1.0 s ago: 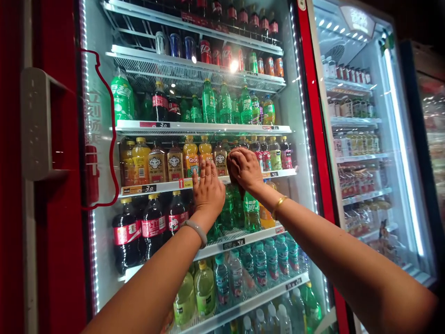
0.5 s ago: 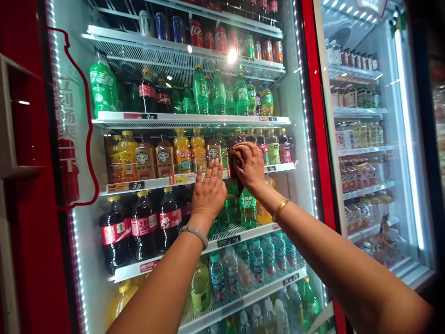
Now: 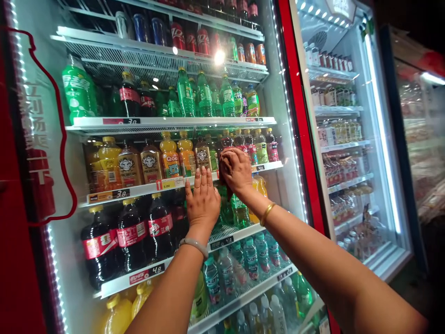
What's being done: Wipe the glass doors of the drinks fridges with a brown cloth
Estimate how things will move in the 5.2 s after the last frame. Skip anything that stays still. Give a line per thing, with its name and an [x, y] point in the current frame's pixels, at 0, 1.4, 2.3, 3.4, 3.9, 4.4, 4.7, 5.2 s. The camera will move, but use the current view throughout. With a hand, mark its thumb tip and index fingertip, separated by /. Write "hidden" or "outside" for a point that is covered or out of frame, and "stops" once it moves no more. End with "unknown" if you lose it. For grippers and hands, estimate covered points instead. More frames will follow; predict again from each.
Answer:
brown cloth: [226, 170] [242, 172] [241, 181] [244, 187] [254, 183] [254, 175] [263, 178] [262, 180]
left hand: [213, 189]/[208, 168] [219, 194]/[217, 173] [218, 194]/[217, 173] [222, 192]/[223, 171] [246, 182]/[246, 163] [248, 182]/[246, 164] [248, 181]/[246, 164] [249, 182]/[250, 164]
right hand: [224, 167]/[223, 159] [242, 166]/[242, 156] [242, 178]/[242, 168] [244, 179]/[238, 173] [253, 177]/[249, 171] [255, 166]/[252, 160] [262, 168]/[260, 160] [262, 170]/[260, 163]

